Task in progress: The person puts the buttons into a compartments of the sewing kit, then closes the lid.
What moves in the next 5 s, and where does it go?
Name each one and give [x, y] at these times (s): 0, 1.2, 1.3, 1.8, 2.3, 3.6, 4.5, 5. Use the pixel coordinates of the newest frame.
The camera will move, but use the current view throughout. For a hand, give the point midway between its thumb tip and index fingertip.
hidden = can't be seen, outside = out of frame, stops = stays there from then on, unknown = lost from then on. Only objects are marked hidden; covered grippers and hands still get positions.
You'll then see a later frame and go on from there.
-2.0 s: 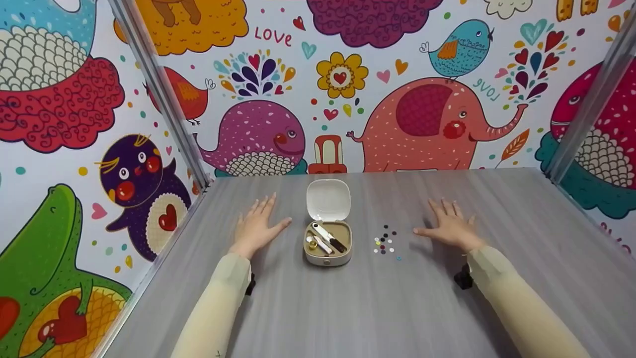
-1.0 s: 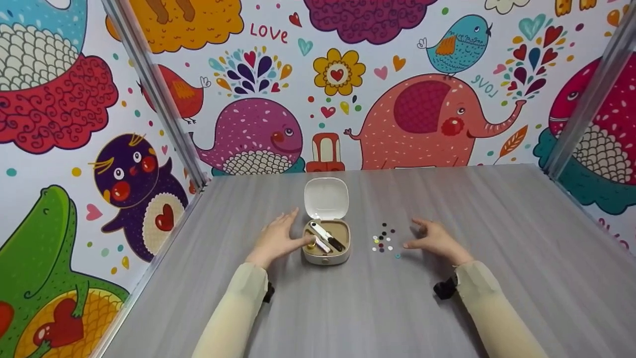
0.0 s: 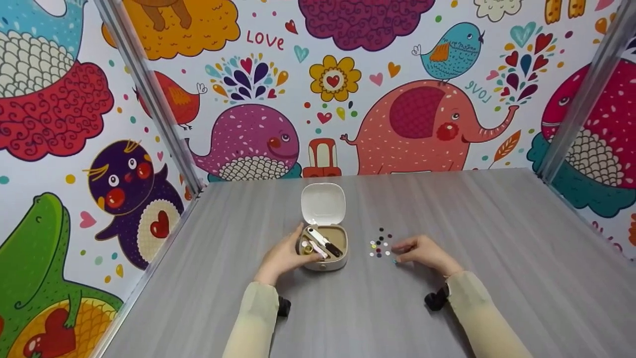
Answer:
light blue button: [396, 263] [395, 261] [395, 261] [395, 262] [396, 262] [404, 243] [399, 235] [392, 231]
right hand: [394, 258] [393, 264] [393, 264] [394, 265] [397, 264] [403, 244] [400, 237] [392, 233]

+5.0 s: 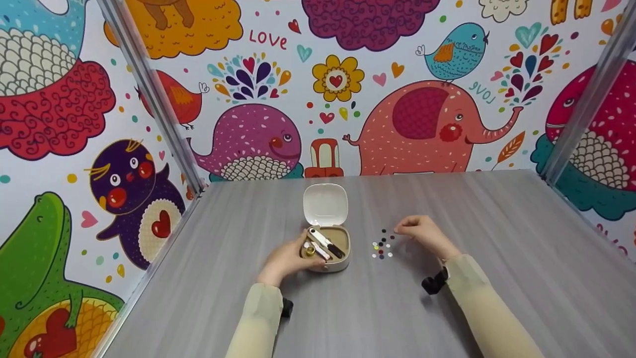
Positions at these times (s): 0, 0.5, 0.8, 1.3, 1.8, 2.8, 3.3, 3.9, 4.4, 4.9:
light blue button: [395, 233] [388, 233] [385, 232] [377, 233] [372, 233] [354, 239] [347, 242] [344, 245] hidden hidden
right hand: [395, 235] [388, 235] [386, 235] [377, 236] [372, 235] [354, 242] [347, 245] [343, 249] stops

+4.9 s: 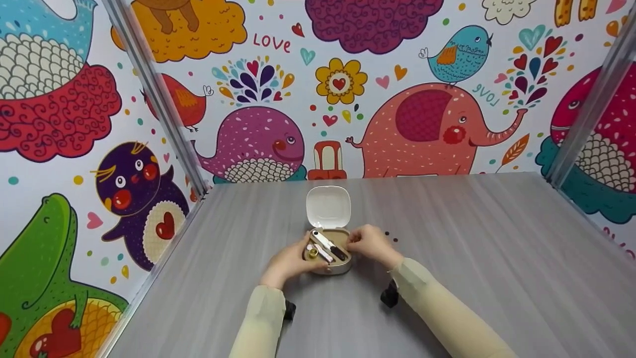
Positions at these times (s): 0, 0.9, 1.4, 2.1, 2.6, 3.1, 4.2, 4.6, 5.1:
dark maroon button: [396, 240] [396, 240] [396, 240] [395, 240] [395, 240] [395, 242] [405, 235] [402, 229] [400, 225]
right hand: [346, 252] [378, 236] [391, 237] [395, 242] [395, 244] [395, 248] [406, 237] [403, 232] [399, 228]

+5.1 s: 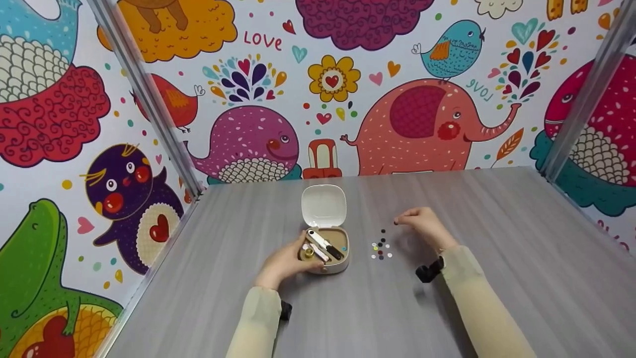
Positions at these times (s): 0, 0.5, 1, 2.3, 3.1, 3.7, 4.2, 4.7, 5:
dark maroon button: [396, 223] [381, 218] [354, 233] [340, 244] stops
right hand: [395, 225] [380, 222] [353, 235] [341, 244] [382, 228] [383, 235] [383, 237] [387, 240] [390, 240]

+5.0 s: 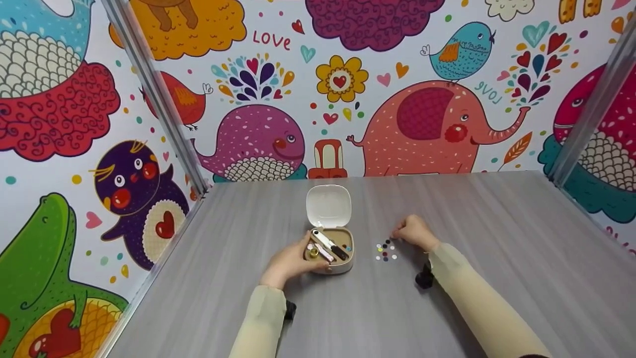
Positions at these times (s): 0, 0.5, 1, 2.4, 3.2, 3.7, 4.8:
black button: [391, 237] [395, 234] [396, 229] [388, 224] [372, 232] [361, 235] [350, 240]
right hand: [395, 242] [398, 238] [400, 233] [393, 228] [373, 236] [362, 239] [351, 243]

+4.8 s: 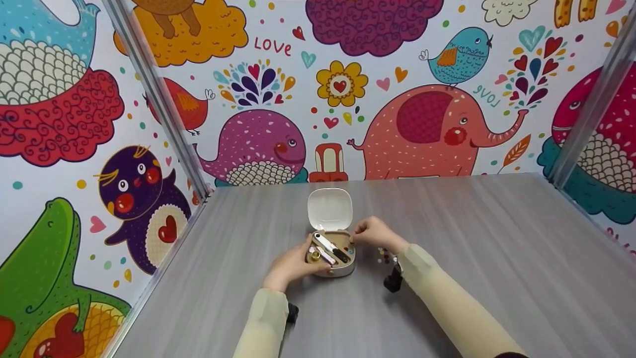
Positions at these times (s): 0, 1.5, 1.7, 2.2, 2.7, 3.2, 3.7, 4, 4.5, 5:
black button: [388, 244] [388, 244] [388, 244] [388, 244] [388, 244] [388, 244] [393, 243] [395, 241] [395, 234] [395, 226]
right hand: [353, 245] [347, 248] [352, 245] [378, 240] [388, 244] [388, 248] [395, 248] [398, 245] [397, 239] [396, 230]

